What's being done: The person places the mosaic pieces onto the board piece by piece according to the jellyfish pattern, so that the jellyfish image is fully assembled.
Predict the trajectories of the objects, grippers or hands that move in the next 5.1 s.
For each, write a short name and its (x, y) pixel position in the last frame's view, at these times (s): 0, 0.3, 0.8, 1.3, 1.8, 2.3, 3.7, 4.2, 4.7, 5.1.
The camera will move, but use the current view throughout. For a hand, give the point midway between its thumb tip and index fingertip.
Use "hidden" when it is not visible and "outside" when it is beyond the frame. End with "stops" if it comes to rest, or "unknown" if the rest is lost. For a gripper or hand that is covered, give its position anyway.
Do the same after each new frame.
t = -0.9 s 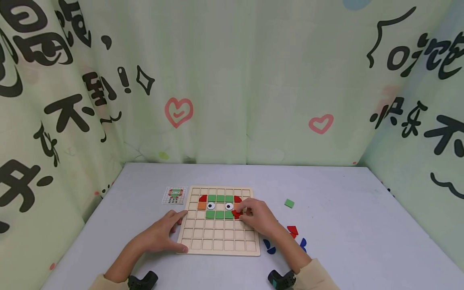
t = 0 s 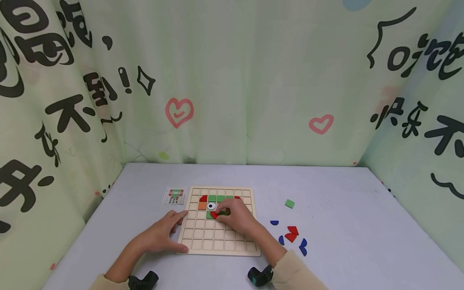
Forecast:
red quarter-circle tile: (214, 215) (206, 214) (200, 214) stops
red quarter-circle tile: (293, 230) (293, 230) (293, 230) (293, 230) (293, 230) hidden (286, 227) (280, 227) (279, 227) (274, 226)
right hand: (222, 215) (215, 214) (209, 214) (214, 213) (235, 210) (266, 209) (288, 221) (285, 222) (285, 225) (281, 224)

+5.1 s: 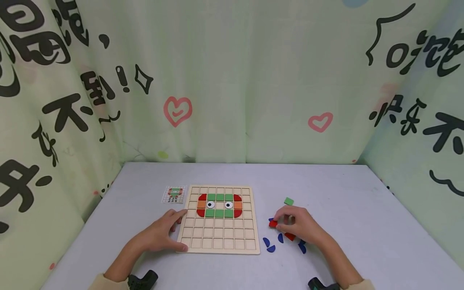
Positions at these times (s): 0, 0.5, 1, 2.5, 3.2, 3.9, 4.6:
red quarter-circle tile: (273, 224) (256, 223) (243, 221) (212, 224) stops
right hand: (280, 222) (263, 221) (251, 219) (221, 222) (217, 222) (242, 217) (277, 202)

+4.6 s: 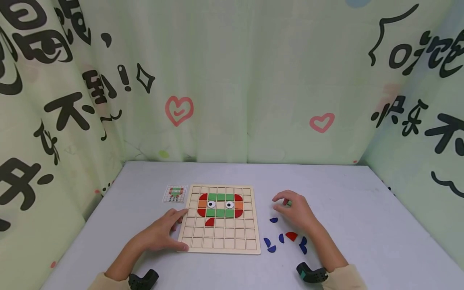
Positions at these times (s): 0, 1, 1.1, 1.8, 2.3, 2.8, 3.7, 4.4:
green square tile: (289, 202) (287, 204) (284, 205) (258, 207) (237, 216) (224, 222) (219, 222) (219, 222)
right hand: (278, 202) (292, 202) (290, 202) (264, 206) (244, 216) (230, 221) (233, 220) (267, 223)

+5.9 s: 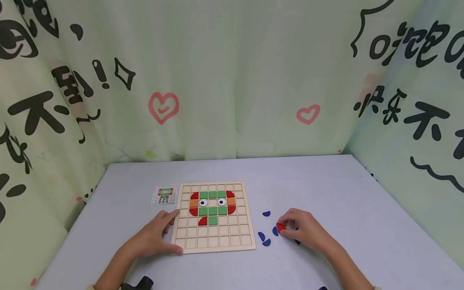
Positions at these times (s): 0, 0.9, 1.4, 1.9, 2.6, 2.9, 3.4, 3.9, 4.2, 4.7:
red quarter-circle tile: (281, 228) (248, 219) (236, 221) (226, 220) (221, 222) (221, 223) (222, 222) (222, 224) (221, 220) (221, 220)
right hand: (283, 226) (251, 218) (241, 220) (231, 219) (228, 219) (226, 221) (225, 224) (228, 223) (228, 219) (239, 214)

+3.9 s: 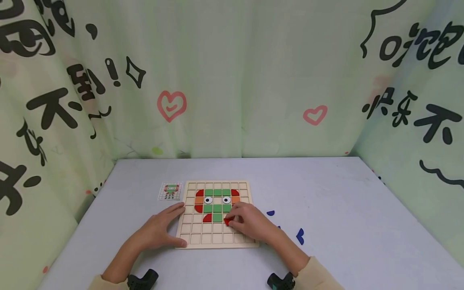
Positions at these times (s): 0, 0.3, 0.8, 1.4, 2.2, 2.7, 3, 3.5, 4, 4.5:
blue semicircle tile: (270, 213) (270, 213) (270, 213) (270, 213) (267, 213) (264, 214) (254, 217) (235, 225) (230, 228) (228, 228)
right hand: (233, 221) (233, 217) (244, 212) (275, 210) (273, 213) (270, 214) (260, 217) (242, 224) (235, 228) (234, 228)

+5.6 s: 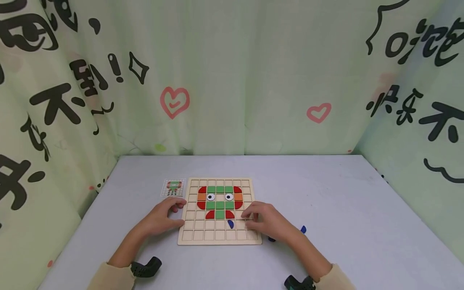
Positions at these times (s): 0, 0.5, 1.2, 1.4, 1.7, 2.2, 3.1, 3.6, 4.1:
blue semicircle tile: (268, 232) (268, 232) (262, 225) (262, 225) (264, 224) (244, 229) (234, 235) stops
right hand: (250, 220) (272, 224) (266, 223) (266, 224) (267, 224) (249, 228) (243, 229) (276, 225) (285, 226)

